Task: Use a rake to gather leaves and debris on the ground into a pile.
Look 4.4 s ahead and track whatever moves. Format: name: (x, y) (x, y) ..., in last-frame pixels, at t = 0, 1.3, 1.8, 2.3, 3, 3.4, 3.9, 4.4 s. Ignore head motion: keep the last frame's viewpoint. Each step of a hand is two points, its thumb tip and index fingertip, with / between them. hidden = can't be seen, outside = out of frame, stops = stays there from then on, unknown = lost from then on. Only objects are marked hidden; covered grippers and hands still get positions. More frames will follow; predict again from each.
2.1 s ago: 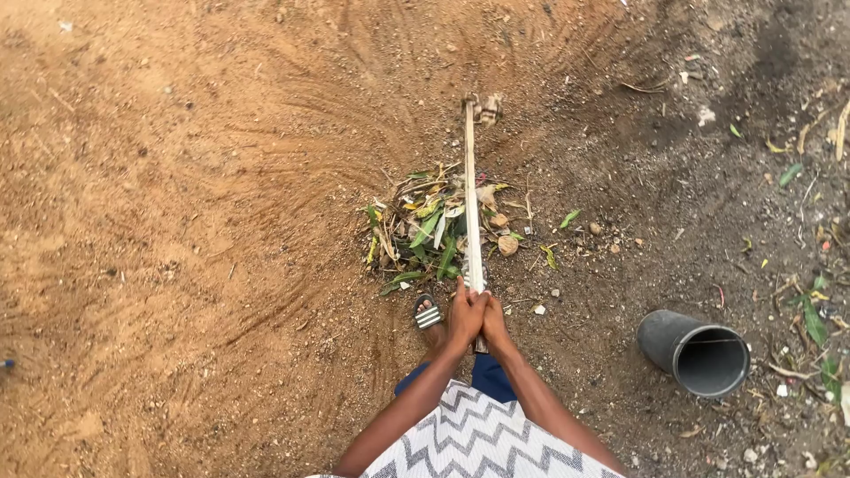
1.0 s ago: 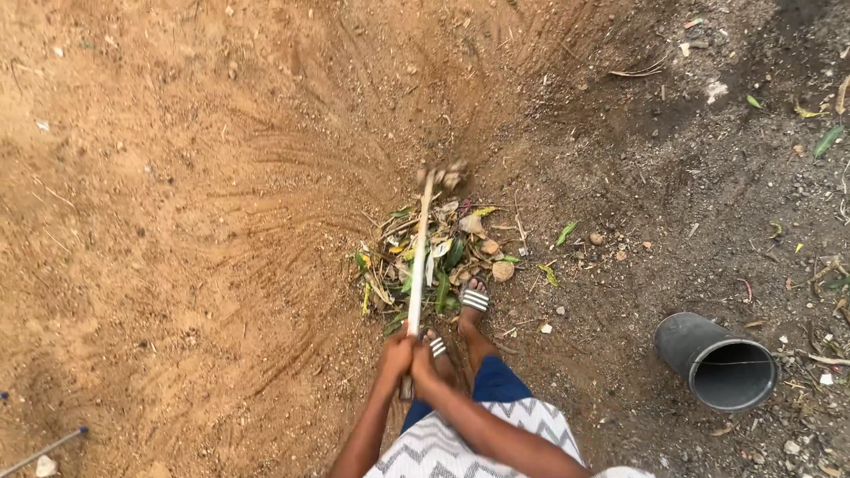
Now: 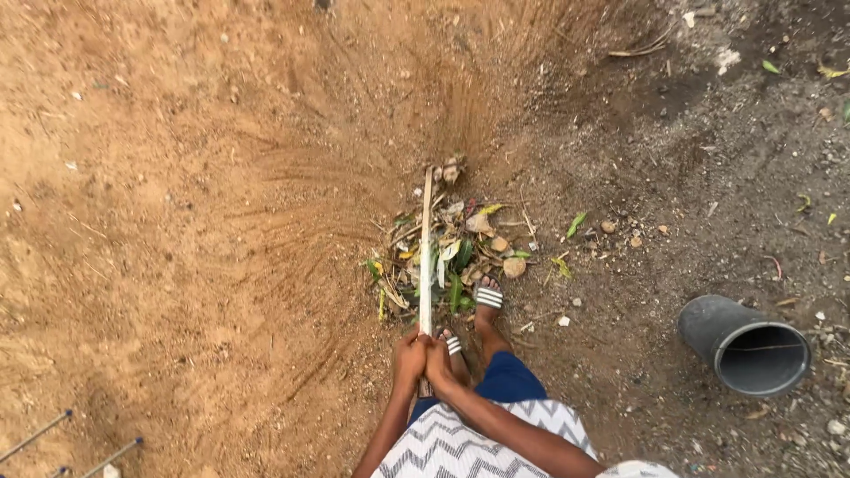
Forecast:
wooden-handled rake: (426, 259) (405, 317) (441, 317) (427, 339) (425, 380) (461, 398) (523, 407) (569, 409)
left hand: (424, 339)/(417, 329) (391, 397)/(393, 376) (417, 372)/(400, 360) (412, 392)/(417, 399) (416, 423)/(416, 428) (443, 437)/(441, 447) (514, 435)/(512, 443) (549, 446)/(545, 454)
right hand: (425, 341)/(415, 348) (405, 378)/(397, 384) (429, 355)/(415, 362) (421, 374)/(412, 381) (413, 414)/(409, 413) (441, 419)/(435, 417) (504, 428)/(494, 432) (536, 427)/(528, 422)

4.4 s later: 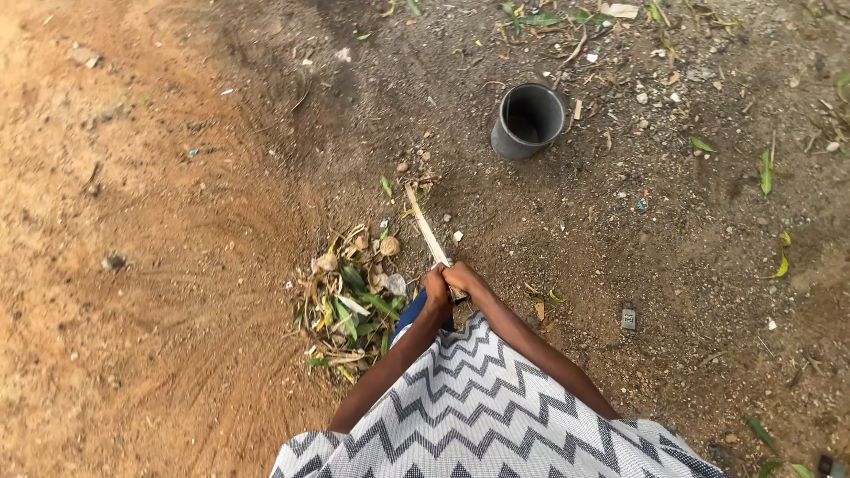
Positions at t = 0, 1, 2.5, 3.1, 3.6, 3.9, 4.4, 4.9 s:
wooden-handled rake: (428, 235) (413, 122) outside outside outside outside outside outside
left hand: (442, 263)/(449, 271) (431, 148)/(439, 150) outside/(391, 1) outside outside outside outside outside
right hand: (442, 273)/(439, 278) (439, 160)/(442, 171) (427, 5)/(429, 12) outside outside outside outside outside

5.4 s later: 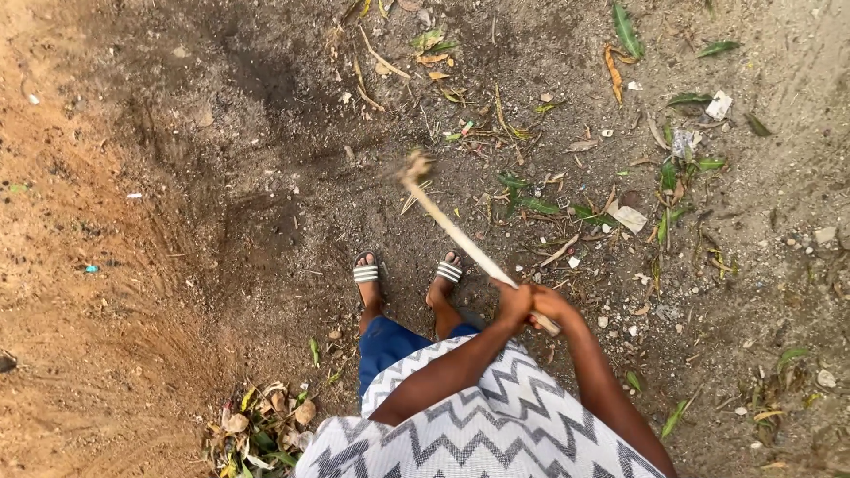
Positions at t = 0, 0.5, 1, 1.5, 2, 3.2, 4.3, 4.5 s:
wooden-handled rake: (465, 243) (510, 171) (385, 136) (449, 88) (377, 27) (508, 154) (532, 215) (549, 223)
left hand: (525, 286)/(494, 279) (535, 231)/(534, 215) (445, 171)/(423, 174) (486, 146)/(454, 129) (432, 77)/(412, 84) (552, 210)/(525, 206) (580, 272)/(535, 251) (576, 272)/(558, 261)
right hand: (520, 297)/(517, 298) (525, 245)/(519, 246) (438, 179)/(439, 185) (474, 155)/(470, 162) (425, 69)/(419, 79) (546, 218)/(546, 228) (577, 278)/(568, 283) (581, 277)/(569, 275)

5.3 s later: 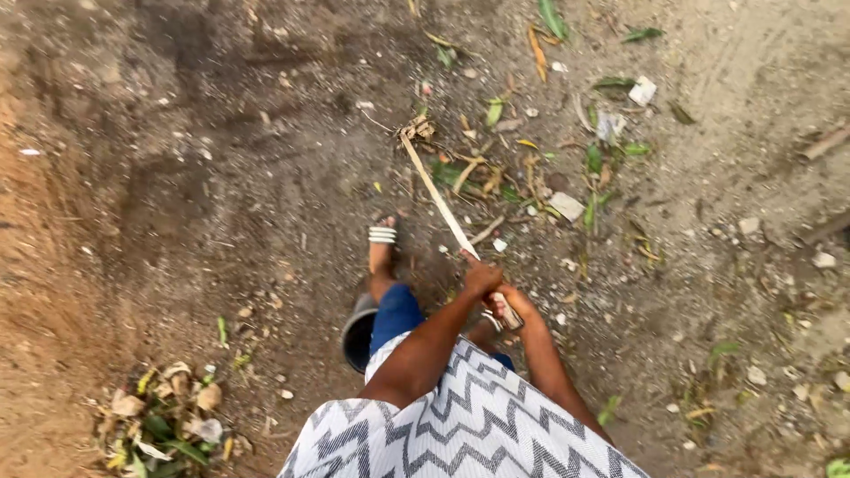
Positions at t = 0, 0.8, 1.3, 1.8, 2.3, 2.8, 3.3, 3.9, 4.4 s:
wooden-handled rake: (449, 216) (442, 250) (510, 263) (424, 263) (541, 302) (464, 308) (564, 338) (496, 365) (567, 367)
left hand: (500, 268)/(463, 254) (483, 293)/(449, 275) (544, 311)/(504, 290) (469, 290)/(432, 282) (561, 337)/(531, 317) (508, 328)/(466, 324) (589, 385)/(573, 364) (540, 395)/(534, 398) (577, 412)/(574, 412)
right hand: (492, 285)/(492, 290) (489, 322)/(484, 298) (548, 333)/(546, 315) (477, 316)/(469, 303) (567, 358)/(559, 348) (521, 360)/(509, 343) (583, 405)/(580, 385) (558, 429)/(552, 404) (573, 442)/(576, 424)

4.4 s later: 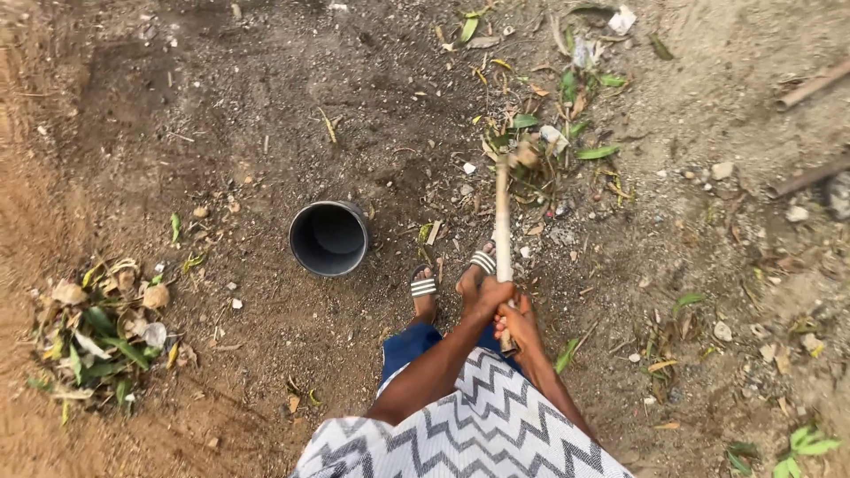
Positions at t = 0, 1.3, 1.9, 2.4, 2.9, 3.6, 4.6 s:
wooden-handled rake: (503, 239) (504, 127) outside outside outside outside (521, 51)
left hand: (510, 288)/(509, 291) (538, 177)/(520, 164) (459, 19)/(459, 26) outside (459, 40)/(439, 31) (459, 50)/(446, 43) (539, 80)/(528, 98)
right hand: (500, 307)/(506, 293) (540, 191)/(530, 181) (452, 43)/(450, 57) outside (454, 88)/(447, 97) (453, 67)/(447, 73) (516, 128)/(507, 144)

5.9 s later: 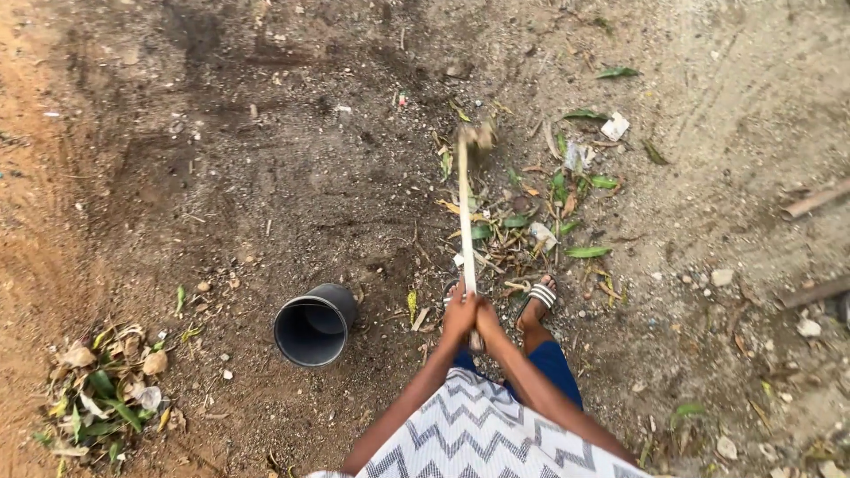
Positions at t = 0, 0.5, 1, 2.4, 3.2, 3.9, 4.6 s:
wooden-handled rake: (466, 228) (465, 262) (476, 215) (567, 258) (637, 179) (667, 72) (629, 92)
left hand: (476, 296)/(462, 275) (481, 325)/(466, 306) (487, 275)/(477, 258) (593, 291)/(590, 300) (668, 210)/(663, 221) (715, 107)/(659, 109) (656, 133)/(648, 151)
right hand: (471, 297)/(463, 305) (477, 332)/(470, 339) (483, 279)/(473, 284) (561, 290)/(554, 305) (628, 220)/(617, 229) (659, 125)/(653, 135) (682, 119)/(673, 136)

